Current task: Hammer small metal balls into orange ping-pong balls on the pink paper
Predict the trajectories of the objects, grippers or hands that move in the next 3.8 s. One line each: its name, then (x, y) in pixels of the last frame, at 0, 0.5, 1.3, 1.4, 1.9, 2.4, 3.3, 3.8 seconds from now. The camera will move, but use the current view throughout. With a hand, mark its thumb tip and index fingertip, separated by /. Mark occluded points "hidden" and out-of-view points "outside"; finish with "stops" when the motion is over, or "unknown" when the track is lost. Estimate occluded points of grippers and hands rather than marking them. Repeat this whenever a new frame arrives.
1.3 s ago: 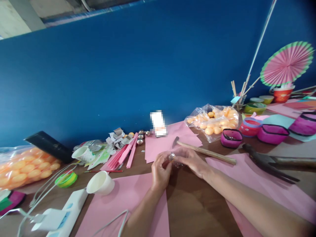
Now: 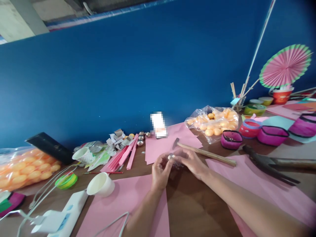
small wooden-handled hammer: (203, 153) (203, 153) (193, 155) (192, 157) (191, 160) stops
orange ball with metal studs: (170, 159) (167, 157) (160, 157) stops
left hand: (172, 160)/(170, 153) (165, 156)/(163, 149) (165, 158)/(159, 150) (164, 158)/(158, 150) (163, 157)/(159, 151) (163, 157)/(158, 151) (163, 157)/(157, 150) (162, 157)/(156, 149)
right hand: (176, 157)/(173, 156) (181, 152)/(179, 147) (184, 152)/(181, 149) (182, 154)/(178, 150) stops

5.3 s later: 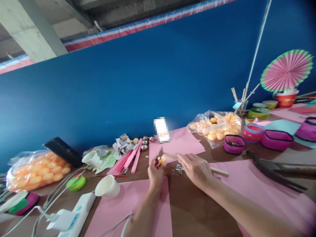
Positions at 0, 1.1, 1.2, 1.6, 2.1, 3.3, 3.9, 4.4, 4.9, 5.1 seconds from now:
small wooden-handled hammer: (193, 163) (207, 156) stops
orange ball with metal studs: (161, 160) (163, 159) (163, 159) (164, 160) (165, 160) (171, 163) stops
left hand: (166, 161)/(160, 154) (167, 161)/(161, 154) (168, 161)/(162, 154) (168, 161)/(162, 154) (170, 162)/(164, 155) (174, 167)/(171, 156) (176, 168)/(175, 158) stops
right hand: (183, 160)/(178, 156) (195, 151)/(194, 150) (196, 151)/(194, 151) (186, 160)/(184, 160) (186, 171)/(185, 171) (179, 160)/(178, 161) (177, 163)/(178, 165) stops

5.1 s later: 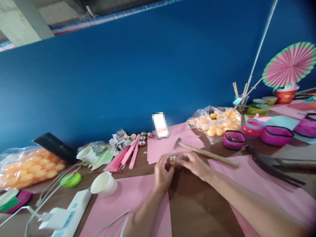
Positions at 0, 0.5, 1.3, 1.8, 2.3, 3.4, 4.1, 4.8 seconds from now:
left hand: (173, 165)/(173, 155) (172, 166)/(174, 154) (172, 166)/(176, 155) (173, 166)/(176, 155) (176, 165)/(175, 154) (173, 166)/(175, 154) (177, 163)/(173, 152) (168, 156)/(165, 149)
right hand: (177, 160)/(176, 163) (177, 161)/(178, 164) (178, 162)/(180, 162) (179, 162)/(180, 162) (179, 161)/(180, 163) (178, 162)/(180, 161) (178, 159)/(179, 159) (186, 152)/(183, 146)

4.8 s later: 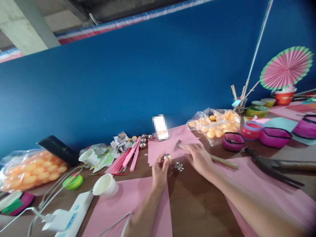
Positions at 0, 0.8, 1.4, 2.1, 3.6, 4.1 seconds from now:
small wooden-handled hammer: (205, 155) (194, 159) (194, 161) (193, 163) (196, 160) (197, 160)
orange ball with metal studs: (167, 159) (161, 158) (161, 158) (161, 159) (162, 155) (163, 156)
left hand: (169, 158)/(166, 151) (165, 159)/(160, 152) stops
right hand: (186, 153)/(183, 148) (182, 156)/(180, 155) (182, 157)/(180, 155) (181, 159)/(180, 159) (184, 155)/(181, 150) (184, 155)/(181, 151)

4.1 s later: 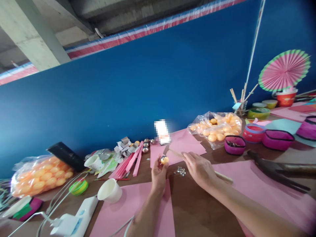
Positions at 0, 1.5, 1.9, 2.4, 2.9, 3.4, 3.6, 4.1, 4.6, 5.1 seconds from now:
small wooden-handled hammer: (197, 164) (201, 162) (210, 157) stops
orange ball with metal studs: (164, 161) (164, 160) (164, 160) (165, 161) (165, 160) (164, 160) (165, 160) (167, 161) (169, 161) (170, 164)
left hand: (167, 163)/(161, 154) (164, 160)/(163, 154) (164, 161)/(162, 156) (165, 161)/(163, 156) (165, 161)/(164, 157) (165, 161)/(164, 157) (165, 161)/(164, 157) (169, 163)/(163, 155) (172, 165)/(166, 156) (174, 166)/(168, 156)
right hand: (185, 160)/(182, 156) (188, 156)/(185, 152) (196, 152)/(196, 153) (197, 153)/(194, 151) (186, 153)/(182, 154) (180, 166)/(178, 166) (176, 173)/(172, 170) (177, 171)/(179, 174) (181, 165)/(178, 167) (181, 163)/(178, 164)

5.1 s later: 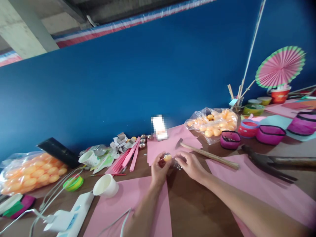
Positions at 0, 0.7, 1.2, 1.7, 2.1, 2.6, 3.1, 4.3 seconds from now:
left hand: (171, 160)/(166, 151) (172, 161)/(166, 151) (172, 160)/(166, 151) (174, 163)/(171, 154) (172, 163)/(171, 153) (171, 165)/(171, 154) (170, 165)/(171, 154) (172, 164)/(174, 154)

